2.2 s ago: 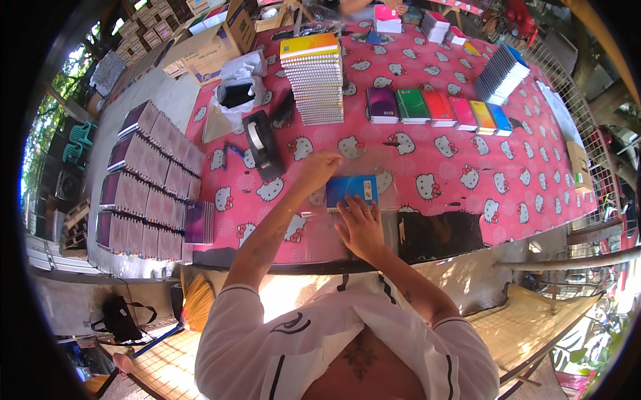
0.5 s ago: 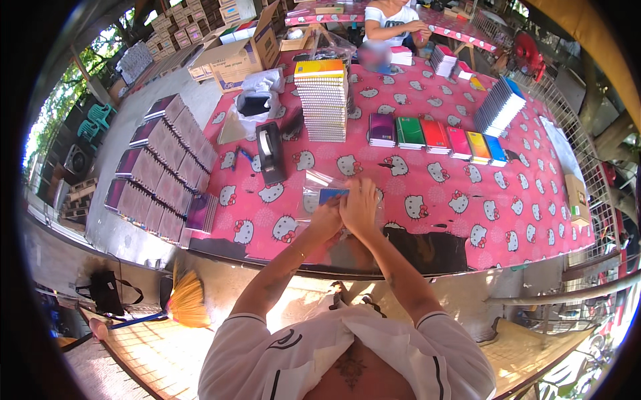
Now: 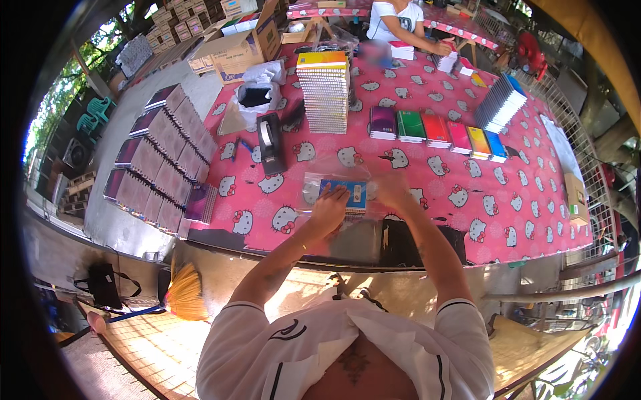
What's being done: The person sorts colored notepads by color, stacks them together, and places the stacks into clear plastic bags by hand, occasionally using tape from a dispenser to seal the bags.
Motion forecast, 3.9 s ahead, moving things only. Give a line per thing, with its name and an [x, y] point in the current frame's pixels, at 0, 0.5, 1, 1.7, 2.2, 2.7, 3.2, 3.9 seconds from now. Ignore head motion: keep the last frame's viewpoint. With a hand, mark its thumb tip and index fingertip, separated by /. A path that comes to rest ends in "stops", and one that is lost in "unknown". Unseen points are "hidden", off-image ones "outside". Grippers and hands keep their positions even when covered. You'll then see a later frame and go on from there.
left hand: [343, 201]/[348, 192] [343, 201]/[346, 193] [344, 201]/[349, 193] [268, 153]/[267, 154] [298, 179]/[296, 183] [340, 212]/[326, 208] [325, 207]/[317, 185] [336, 190]/[333, 161]
right hand: [381, 197]/[376, 183] [398, 191]/[397, 184] [346, 217]/[348, 197] [353, 218]/[352, 200] [351, 218]/[351, 201] [343, 216]/[347, 196] [359, 186]/[353, 178] [358, 182]/[359, 161]

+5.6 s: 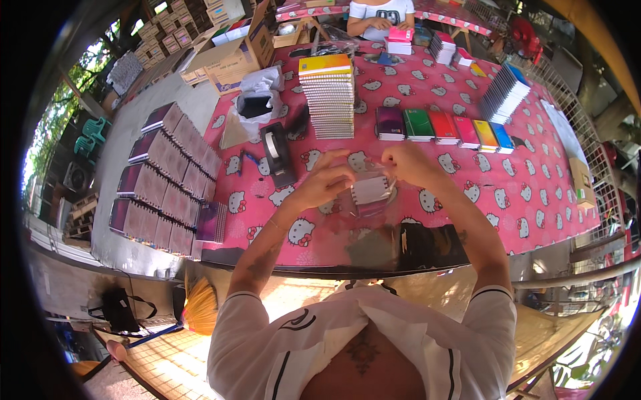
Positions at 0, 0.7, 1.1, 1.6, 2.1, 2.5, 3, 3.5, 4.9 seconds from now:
stack of spiral notepads with blue and purple covers: [371, 193] [374, 205] [374, 198] [369, 199] [374, 196] [374, 196] [373, 197] [383, 194] [369, 209]
clear plastic wrapper: [371, 189] [374, 202] [374, 195] [369, 196] [374, 195] [374, 195] [373, 196] [384, 193] [366, 205]
left hand: [348, 185]/[350, 181] [382, 184]/[384, 155] [369, 191]/[368, 173] [366, 190]/[366, 180] [290, 166]/[281, 161] [274, 177]/[277, 178] [371, 180]/[369, 171] [383, 190]/[378, 163] [275, 180]/[276, 179]
right hand: [385, 171]/[385, 159] [377, 209]/[375, 195] [380, 186]/[379, 162] [376, 195]/[377, 179] [373, 189]/[373, 178] [379, 187]/[379, 165] [378, 188]/[387, 160] [399, 201]/[397, 197] [354, 217]/[358, 197]

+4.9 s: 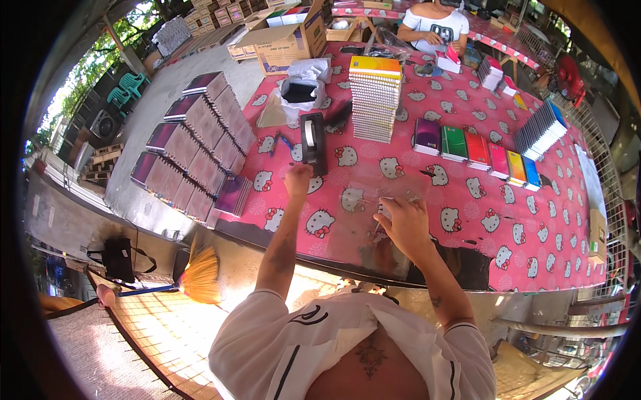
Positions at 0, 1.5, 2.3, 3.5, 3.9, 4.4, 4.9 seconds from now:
clear plastic wrapper: [395, 209] [407, 208] [399, 211] [405, 219] [403, 215] [404, 214] [398, 214]
left hand: [313, 166]/[314, 166] [392, 213]/[398, 194] [400, 207]/[397, 199] [391, 215]/[393, 207] [396, 209]/[393, 203] [321, 158]/[310, 152] [298, 174]/[295, 177]
right hand: [381, 218]/[389, 200] [401, 216]/[406, 188] [396, 217]/[407, 192] [399, 216]/[403, 208] [404, 211]/[414, 194] [399, 209]/[401, 194] [400, 209]/[402, 196]

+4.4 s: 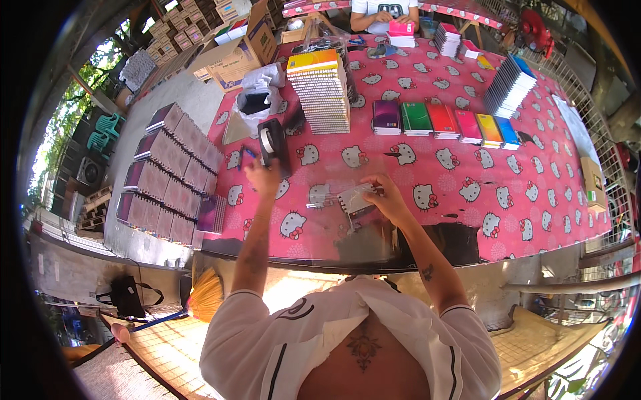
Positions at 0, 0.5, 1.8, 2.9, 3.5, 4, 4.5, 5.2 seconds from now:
stack of spiral notepads with blue and purple covers: [359, 204] [353, 205] [260, 190] [207, 212] stops
clear plastic wrapper: [359, 203] [353, 204] [260, 190] [207, 212] stops
blue pen: [249, 153] [249, 153] [249, 153] [249, 153] [249, 153] [249, 153] [245, 160] [299, 216]
left hand: [276, 165]/[265, 162] [261, 185]/[259, 189] [241, 200]/[249, 207] [332, 234]/[327, 221] [333, 234]/[328, 227] [313, 228]/[309, 219] [249, 180]/[248, 178] [300, 226]/[297, 216]
right hand: [360, 197]/[359, 182] [362, 197]/[361, 183] [362, 248]/[367, 229] outside [532, 307]/[580, 302] [334, 241]/[322, 229] [333, 262]/[323, 248] [368, 228]/[366, 207]

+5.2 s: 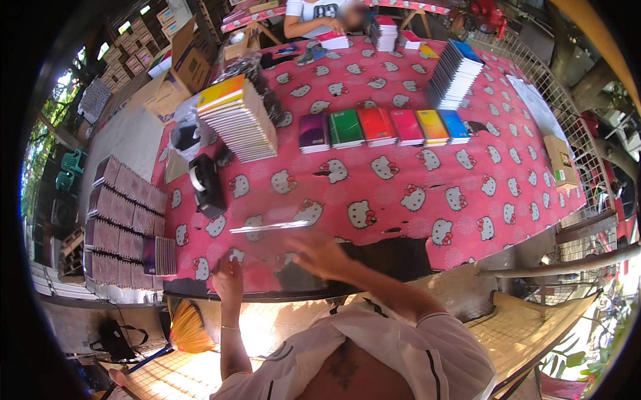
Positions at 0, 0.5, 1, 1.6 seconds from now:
blue notepad: [454, 124] [451, 123] [428, 197] [435, 209]
pink notepad: [407, 125] [405, 124] [406, 128] [419, 211]
left hand: [239, 262]/[235, 252] [408, 148]/[408, 135] [404, 145]/[411, 130] [365, 150]/[363, 138]
right hand: [303, 256]/[296, 236] [450, 141]/[449, 129] [440, 187]/[435, 185] [377, 142]/[374, 125]

